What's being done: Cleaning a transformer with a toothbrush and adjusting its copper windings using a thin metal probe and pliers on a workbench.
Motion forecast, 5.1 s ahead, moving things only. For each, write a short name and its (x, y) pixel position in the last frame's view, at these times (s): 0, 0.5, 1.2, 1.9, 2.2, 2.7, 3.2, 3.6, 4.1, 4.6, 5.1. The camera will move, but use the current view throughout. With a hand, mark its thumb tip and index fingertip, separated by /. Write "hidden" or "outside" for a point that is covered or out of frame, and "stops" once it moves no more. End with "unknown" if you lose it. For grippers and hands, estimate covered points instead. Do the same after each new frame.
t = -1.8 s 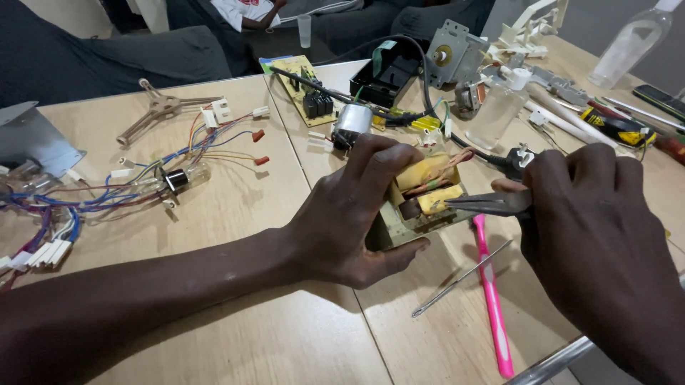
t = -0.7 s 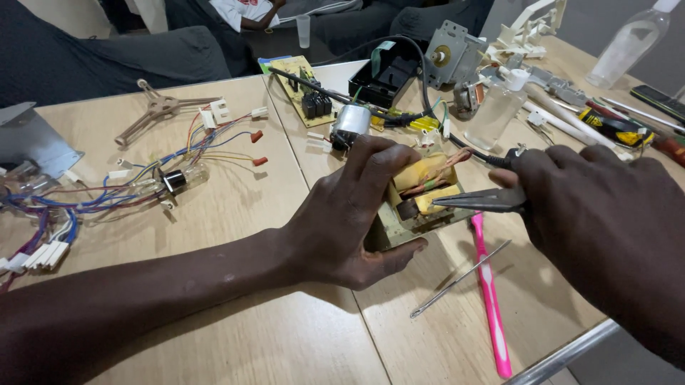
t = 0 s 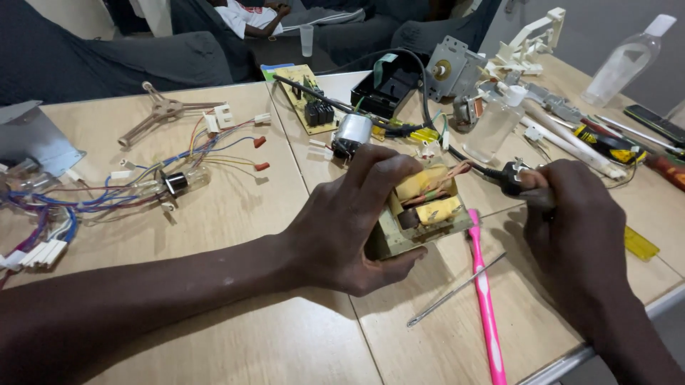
black needle-nose pliers: (539, 199) (545, 200) (543, 213) (534, 229) (520, 233) (530, 212) stops
thin metal probe: (458, 289) (458, 289) (458, 289) (458, 289) (458, 289) (458, 289) (512, 289) (576, 290) (543, 243) (543, 266) (522, 253)
left hand: (421, 257)/(418, 166) (418, 253)/(417, 166) (424, 253)/(419, 167) (425, 257)/(421, 171) (425, 259)/(417, 173) (426, 260)/(417, 174) (428, 267)/(421, 173) (419, 254)/(421, 172) (419, 250)/(423, 174) (421, 256)/(423, 205) (422, 254)/(416, 202)
right hand: (530, 188)/(539, 197) (518, 200)/(548, 203) (504, 216)/(533, 214) (512, 244)/(528, 214) (507, 250)/(518, 221) (521, 275)/(507, 250) (527, 268)/(517, 267) (568, 291)/(563, 280) (497, 228)/(528, 232) (487, 242)/(518, 248) (492, 232)/(525, 255)

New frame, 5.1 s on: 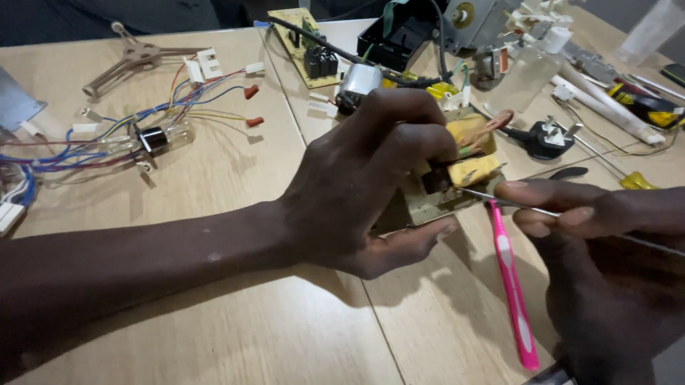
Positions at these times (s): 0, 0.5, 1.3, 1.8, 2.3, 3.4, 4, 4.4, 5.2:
thin metal probe: (573, 219) (568, 212) (606, 230) (614, 232) (622, 235) stops
right hand: (530, 195)/(575, 222) (528, 188)/(570, 220) (536, 210)/(575, 222) (534, 207)/(564, 218) (535, 210)/(571, 217) (532, 210)/(554, 225) (535, 210)/(546, 229) (533, 212)/(551, 225) (534, 210)/(544, 237)

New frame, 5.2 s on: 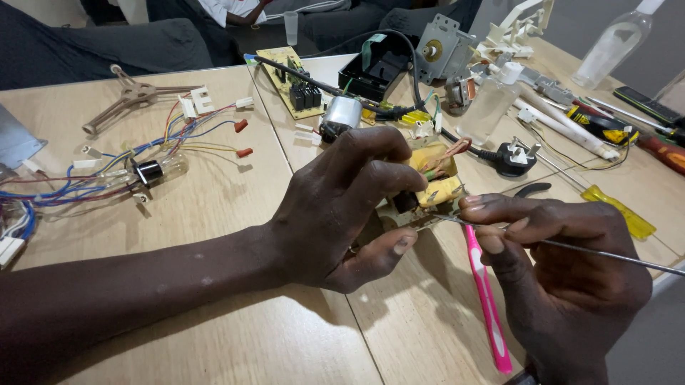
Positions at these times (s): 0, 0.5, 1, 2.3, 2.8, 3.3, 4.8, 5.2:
thin metal probe: (559, 244) (559, 245) (559, 244) (558, 244) (557, 244) (558, 244) (526, 288) (523, 284)
right hand: (489, 224)/(501, 247) (489, 226)/(500, 245) (491, 223)/(504, 239) (489, 226)/(507, 238) (490, 224)/(509, 234) (489, 224)/(512, 232) (462, 235)/(497, 289) (463, 236)/(497, 293)

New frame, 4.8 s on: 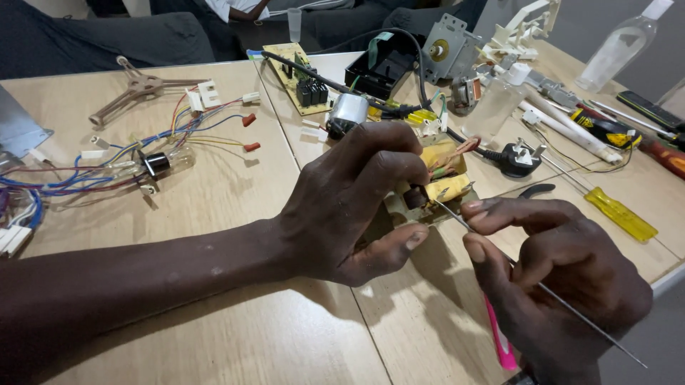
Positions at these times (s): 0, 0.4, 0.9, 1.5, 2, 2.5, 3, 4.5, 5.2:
thin metal probe: (541, 286) (538, 282) (555, 284) (562, 291) (544, 297) (503, 296) (501, 295) (554, 246) (537, 196)
left hand: (420, 224)/(422, 177) (420, 224)/(423, 178) (420, 223)/(423, 182) (420, 221)/(431, 194) (418, 222)/(430, 191) (420, 224)/(426, 173) (420, 223)/(425, 173) (427, 221)/(444, 183) (424, 224)/(444, 185)
right hand: (477, 232)/(511, 286) (477, 234)/(511, 290) (491, 243)/(539, 246) (488, 244)/(481, 234) (485, 249)/(475, 243) (467, 252)/(458, 243) (466, 252)/(454, 245) (478, 214)/(507, 215) (499, 202)/(545, 197)

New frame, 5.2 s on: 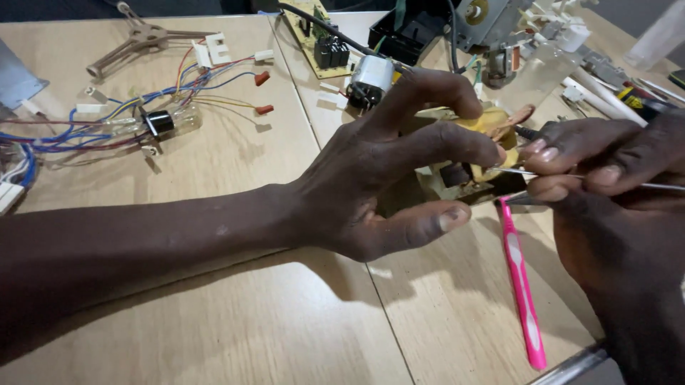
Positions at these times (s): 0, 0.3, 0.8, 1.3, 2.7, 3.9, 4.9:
thin metal probe: (594, 180) (597, 181) (598, 180) (614, 178) (618, 185) (622, 182) (618, 187)
right hand: (542, 185)/(606, 181) (545, 186)/(604, 180) (548, 188)/(610, 179) (550, 192)/(602, 183) (546, 199)/(593, 192) (551, 195)/(601, 194) (544, 199)/(591, 202)

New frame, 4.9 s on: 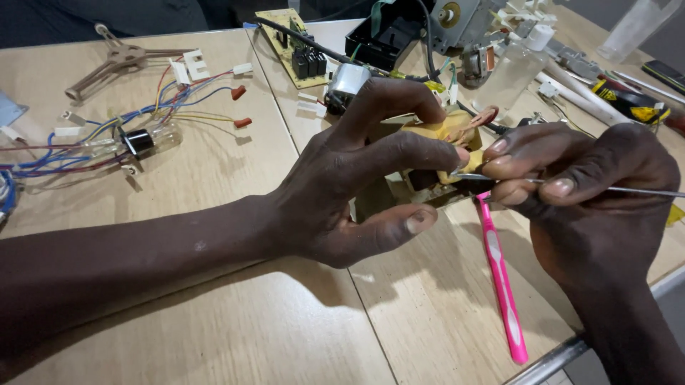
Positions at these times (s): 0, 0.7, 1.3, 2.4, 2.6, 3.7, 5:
right hand: (507, 199)/(549, 201) (522, 202)/(553, 204) (515, 199)/(553, 202) (532, 202)/(553, 202) (521, 201)/(548, 204) (518, 204)/(553, 205) (523, 199)/(556, 201)

